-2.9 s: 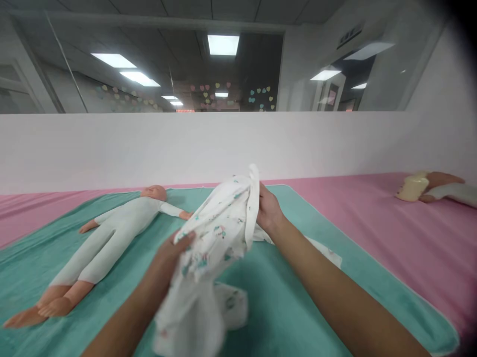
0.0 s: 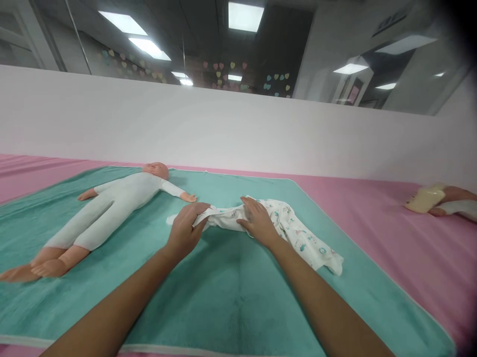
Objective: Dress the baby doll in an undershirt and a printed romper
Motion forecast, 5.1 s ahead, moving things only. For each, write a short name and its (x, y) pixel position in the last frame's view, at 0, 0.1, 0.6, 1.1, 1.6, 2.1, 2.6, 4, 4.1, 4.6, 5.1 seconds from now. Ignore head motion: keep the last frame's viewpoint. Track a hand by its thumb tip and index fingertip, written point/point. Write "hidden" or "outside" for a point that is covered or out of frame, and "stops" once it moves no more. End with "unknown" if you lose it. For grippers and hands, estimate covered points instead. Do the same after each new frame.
white baby undershirt with teal print: (222, 217) (223, 218) (195, 264) (185, 337) (192, 318) outside (257, 317) outside outside (233, 293) (220, 232)
white baby pants with teal print: (304, 238) (304, 238) (283, 225) (314, 236) (347, 247) stops
left hand: (207, 216)/(210, 210) (208, 217)/(211, 212) (173, 207)/(179, 210) (220, 194)/(224, 203) unknown
right hand: (239, 219)/(241, 200) (239, 218)/(240, 203) (301, 225)/(294, 222) unknown

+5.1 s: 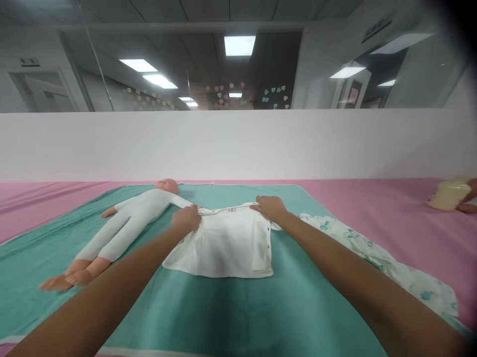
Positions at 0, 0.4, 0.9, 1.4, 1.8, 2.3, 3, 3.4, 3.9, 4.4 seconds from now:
white baby undershirt with teal print: (227, 241) (225, 234) (231, 228) (233, 225) (233, 225) (228, 232) (228, 232) (228, 232) (232, 230) (234, 231)
left hand: (197, 214)/(197, 213) (202, 211)/(203, 206) (230, 236)/(230, 226) (242, 257)/(238, 249) (238, 248)/(236, 253) (227, 232)/(230, 229) (215, 226)/(213, 218) (211, 227)/(215, 221) (202, 220)/(210, 217) (192, 216)/(197, 214)
right hand: (252, 206)/(259, 205) (249, 205)/(252, 202) (255, 233)/(260, 231) (279, 223)/(277, 215) (291, 224)/(288, 215) (244, 238)/(240, 225) (235, 216)/(242, 207) (228, 224)/(234, 215) (192, 257)/(190, 243) (197, 251)/(196, 254)

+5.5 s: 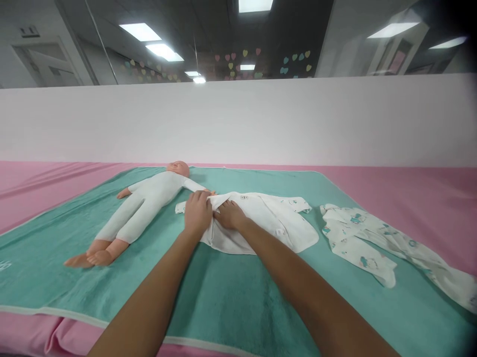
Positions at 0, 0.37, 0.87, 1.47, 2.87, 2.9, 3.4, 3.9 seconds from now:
left hand: (208, 201)/(212, 195) (234, 215)/(235, 207) (248, 230)/(253, 219) (236, 221)/(236, 213) (234, 236)/(250, 226) (235, 238)/(250, 227) (194, 332)/(209, 309) outside

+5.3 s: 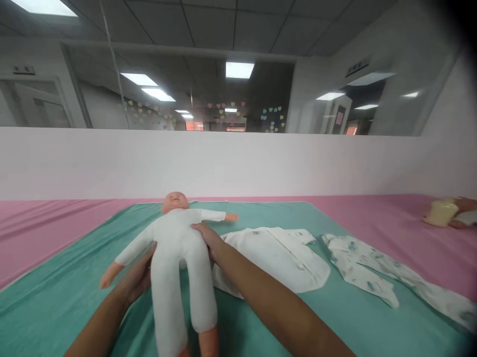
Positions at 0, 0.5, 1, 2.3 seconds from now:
white baby undershirt with teal print: (270, 258) (270, 258) (249, 271) (243, 267)
baby doll with white cloth body: (177, 243) (275, 248) (277, 249) (283, 250)
left hand: (164, 243)/(172, 240) (265, 245)/(264, 250) (250, 246)/(253, 245) (230, 234)/(229, 239)

